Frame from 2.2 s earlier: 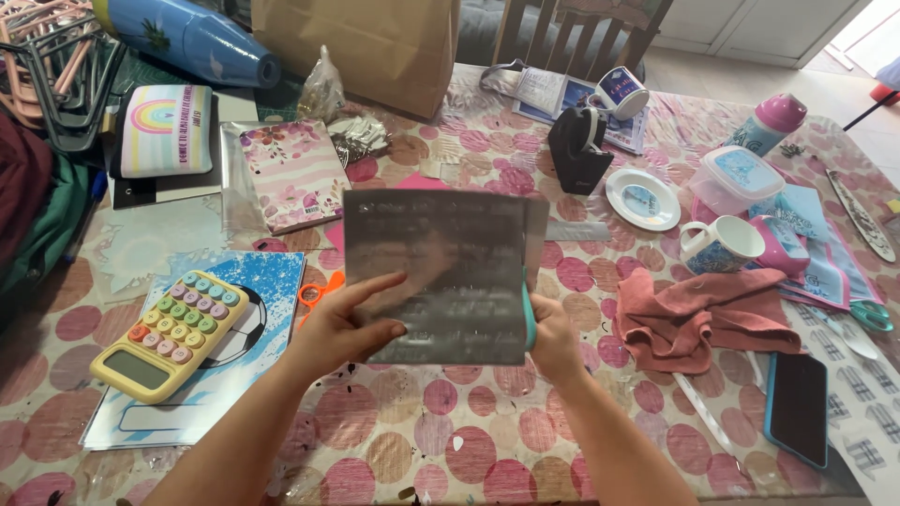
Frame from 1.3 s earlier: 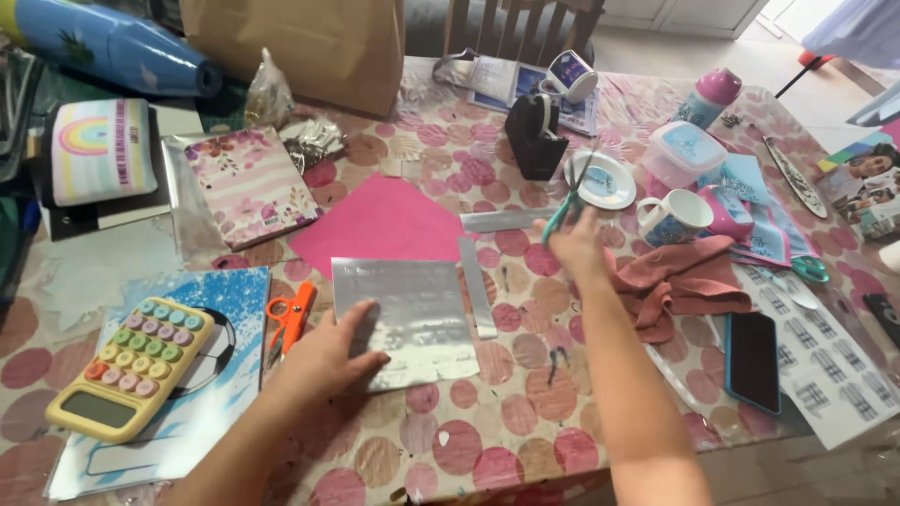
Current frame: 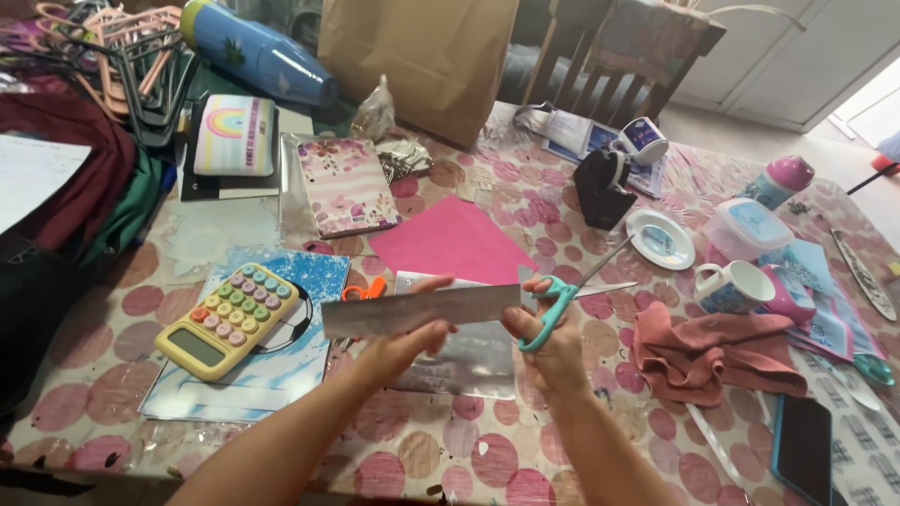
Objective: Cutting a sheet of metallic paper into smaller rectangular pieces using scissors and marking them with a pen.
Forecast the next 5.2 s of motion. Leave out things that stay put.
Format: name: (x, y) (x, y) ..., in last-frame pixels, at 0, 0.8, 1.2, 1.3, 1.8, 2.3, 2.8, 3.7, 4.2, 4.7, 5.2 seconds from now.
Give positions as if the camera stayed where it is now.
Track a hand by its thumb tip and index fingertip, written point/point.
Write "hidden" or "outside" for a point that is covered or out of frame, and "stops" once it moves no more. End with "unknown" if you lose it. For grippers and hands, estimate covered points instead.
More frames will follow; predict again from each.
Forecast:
teal-handled scissors: (565, 294) (479, 326) (479, 325) (480, 325) (553, 299) (482, 336) (471, 324) (444, 355) (488, 342) (502, 319) (626, 280)
metallic paper sheet: (461, 351) (461, 351) (461, 351) (461, 351) (461, 351) (461, 351) (461, 351) (461, 351) (461, 351) (461, 351) (492, 309)
metallic paper strip: (422, 309) (397, 292) (396, 292) (396, 291) (440, 311) (431, 253) (459, 275) (418, 313) (421, 297) (455, 352) (560, 275)
left hand: (464, 336)/(472, 314) (425, 291)/(441, 307) (426, 290)/(440, 306) (427, 290)/(440, 307) (459, 327)/(461, 292) (398, 265)/(400, 263) (418, 282)/(422, 283) (391, 325)/(414, 296) (402, 329)/(425, 296) (442, 354)/(438, 345) (434, 336)/(424, 293)
right hand: (512, 310)/(539, 291) (464, 359)/(468, 373) (463, 357)/(473, 375) (463, 356)/(474, 375) (498, 322)/(518, 294) (469, 357)/(467, 356) (462, 357)/(460, 374) (443, 392)/(456, 403) (483, 384)/(486, 384) (467, 344)/(484, 324) (583, 284)/(605, 280)

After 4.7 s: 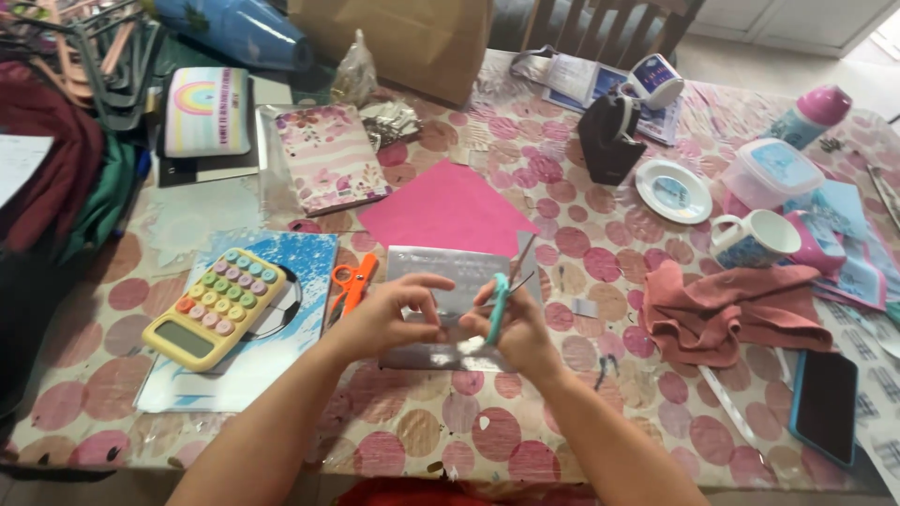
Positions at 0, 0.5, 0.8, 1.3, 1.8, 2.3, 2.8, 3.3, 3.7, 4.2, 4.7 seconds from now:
teal-handled scissors: (502, 291) (635, 242) (628, 231) (520, 262) (554, 243) (557, 235) (470, 312) (459, 307) (460, 307) (464, 305) (477, 300)
metallic paper sheet: (447, 302) (462, 301) (457, 302) (459, 298) (448, 262) (435, 250) (350, 187) (365, 214) (365, 215) (383, 227) (413, 255)
metallic paper strip: (453, 329) (563, 240) (600, 261) (608, 266) stops
left hand: (438, 332)/(433, 324) (432, 313)/(419, 268) (429, 324)/(412, 267) (421, 318)/(422, 260) (403, 281)/(418, 251) (398, 269)/(408, 236) (349, 234)/(335, 193) (369, 249)/(361, 206) (375, 254)/(360, 204) (389, 267)/(378, 215) (412, 287)/(408, 232)
right hand: (465, 319)/(483, 298) (588, 249)/(613, 243) (612, 256)/(651, 240) (506, 297)/(525, 274) (525, 261)/(540, 252) (531, 259)/(539, 246) (473, 339)/(472, 351) (459, 344)/(461, 355) (455, 343)/(470, 357) (455, 340)/(471, 356) (462, 334)/(472, 349)

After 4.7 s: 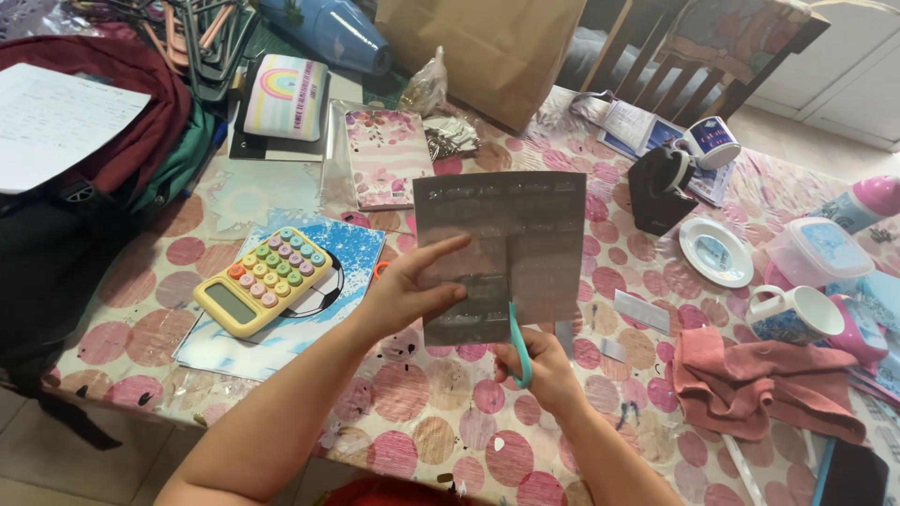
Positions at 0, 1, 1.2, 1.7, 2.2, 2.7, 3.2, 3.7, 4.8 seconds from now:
teal-handled scissors: (513, 318) (529, 306) (528, 305) (525, 304) (597, 285) (630, 280) (573, 297) (595, 303) (490, 330)
metallic paper sheet: (492, 257) (494, 290) (488, 291) (486, 296) (498, 339) (522, 293) (483, 319) (511, 290) (436, 219)
left hand: (460, 291)/(465, 239) (481, 321)/(491, 267) (482, 326)/(494, 273) (485, 326)/(494, 277) (487, 362)/(515, 329) (468, 316)/(472, 250) (450, 282)/(456, 229) (495, 338)/(499, 281) (446, 267)/(437, 207)
right hand: (494, 348)/(500, 364) (500, 327)/(503, 336) (502, 325)/(502, 331) (498, 313)/(496, 322) (542, 306)/(562, 275) (574, 291)/(601, 268) (520, 329)/(547, 279) (527, 311)/(561, 288) (480, 361)/(482, 374)

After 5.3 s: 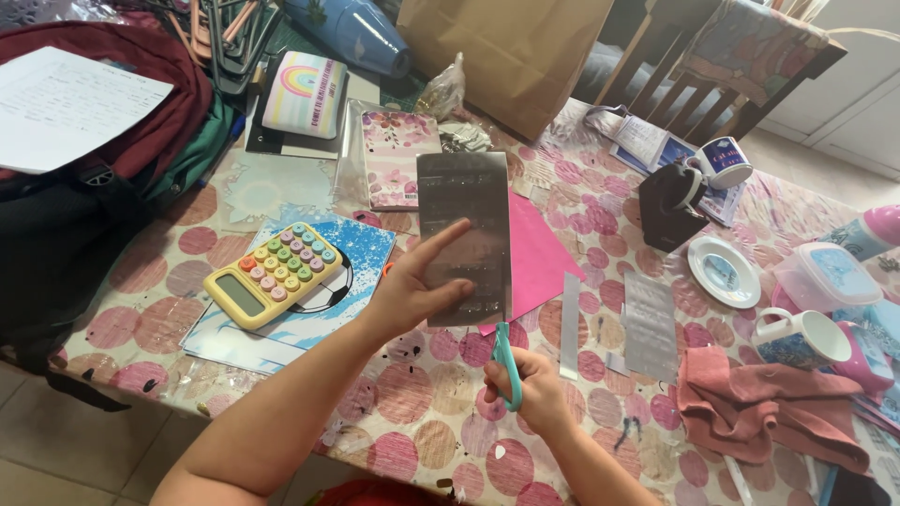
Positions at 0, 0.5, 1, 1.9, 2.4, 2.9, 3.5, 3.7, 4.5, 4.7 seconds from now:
teal-handled scissors: (503, 336) (504, 335) (518, 348) (533, 332) (546, 326) (532, 329) (575, 295) (601, 307) (647, 313) (634, 412)
metallic paper sheet: (464, 239) (463, 239) (482, 262) (503, 289) (511, 310) (500, 303) (498, 300) (507, 349) (526, 299) (528, 316)
left hand: (467, 286)/(464, 222) (468, 286)/(465, 223) (482, 306)/(483, 243) (500, 340)/(507, 274) (505, 364)/(517, 300) (501, 350)/(505, 291) (495, 350)/(504, 285) (483, 377)/(520, 317) (491, 322)/(498, 295) (497, 333)/(508, 303)
right hand: (485, 366)/(490, 383) (484, 365)/(493, 383) (493, 360)/(495, 374) (500, 358)/(499, 355) (507, 345)/(514, 346) (506, 333)/(507, 344) (551, 308)/(539, 315) (546, 320)/(569, 295) (598, 325)/(608, 315) (614, 434)/(590, 424)

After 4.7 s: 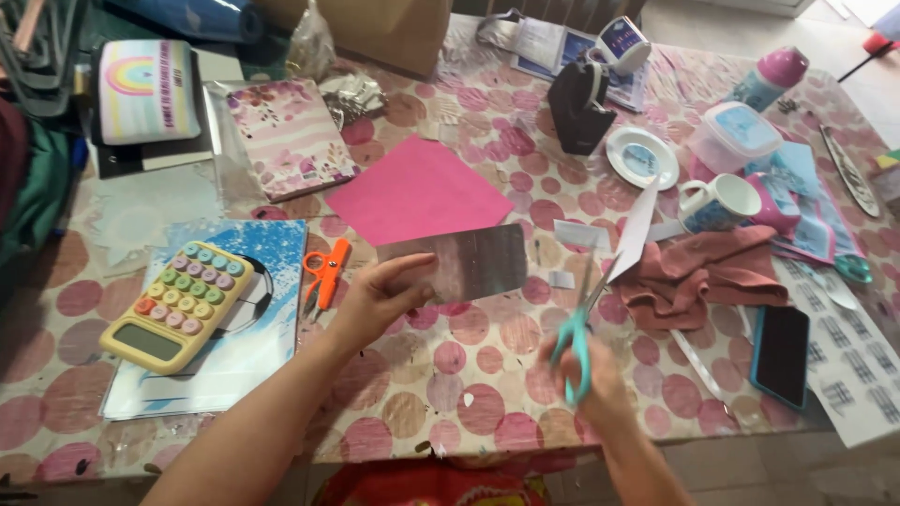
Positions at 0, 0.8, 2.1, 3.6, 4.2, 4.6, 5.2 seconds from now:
teal-handled scissors: (577, 323) (530, 366) (535, 365) (507, 382) (519, 387) (517, 403) (503, 402)
metallic paper sheet: (454, 266) (487, 304) (489, 335) (480, 335) (488, 349) (480, 312) (475, 320)
left hand: (429, 292)/(431, 258) (457, 334)/(465, 292) (469, 351)/(477, 319) (475, 362)/(485, 323) (469, 355)/(482, 336) (460, 337)/(469, 307) (460, 341)/(469, 309)
right hand: (561, 352)/(542, 346) (524, 398)/(514, 412) (523, 388)/(525, 415) (495, 408)/(495, 434) (506, 406)/(504, 436) (515, 416)/(498, 450) (514, 409)/(484, 453)

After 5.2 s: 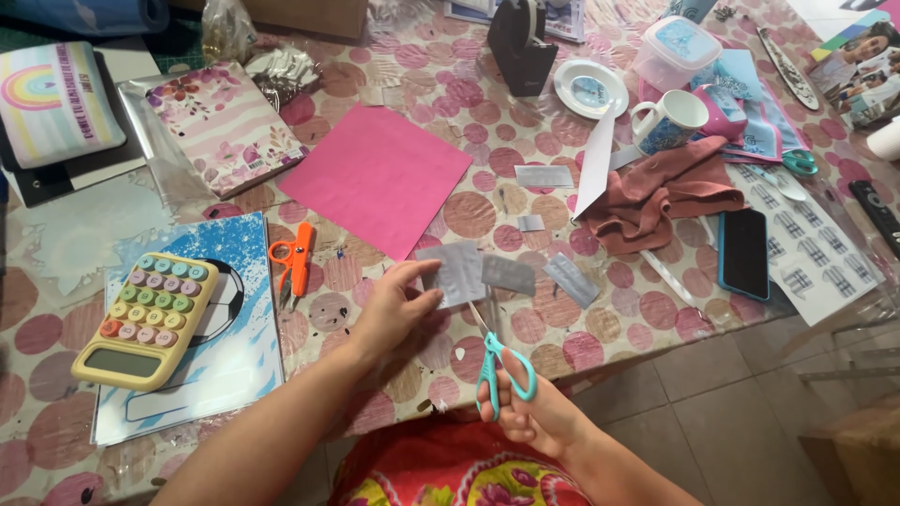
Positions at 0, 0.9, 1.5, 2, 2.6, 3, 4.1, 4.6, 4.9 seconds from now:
teal-handled scissors: (492, 344) (485, 337) (491, 334) (499, 336) (581, 312) (631, 300) (847, 381) (725, 350) (658, 332)
metallic paper sheet: (453, 274) (468, 277) (463, 299) (462, 302) (477, 309) stops
rectangular metallic paper half-sheet: (595, 163) (595, 163) (595, 163) (595, 163) (595, 163) (589, 159) (585, 148) (585, 206) (536, 229)
left hand: (440, 295)/(443, 264) (450, 301)/(454, 268) (461, 317)/(467, 285) (465, 320)/(468, 289) (516, 253)/(504, 236) (553, 172)/(533, 149) (561, 164)/(519, 120) (541, 224)/(515, 170) (504, 242)/(483, 184)
right hand: (503, 349)/(483, 394) (483, 364)/(485, 391) (485, 358)/(486, 385) (495, 360)/(496, 386) (598, 328)/(574, 357) (625, 327)/(595, 326) (797, 398)/(762, 382) unknown

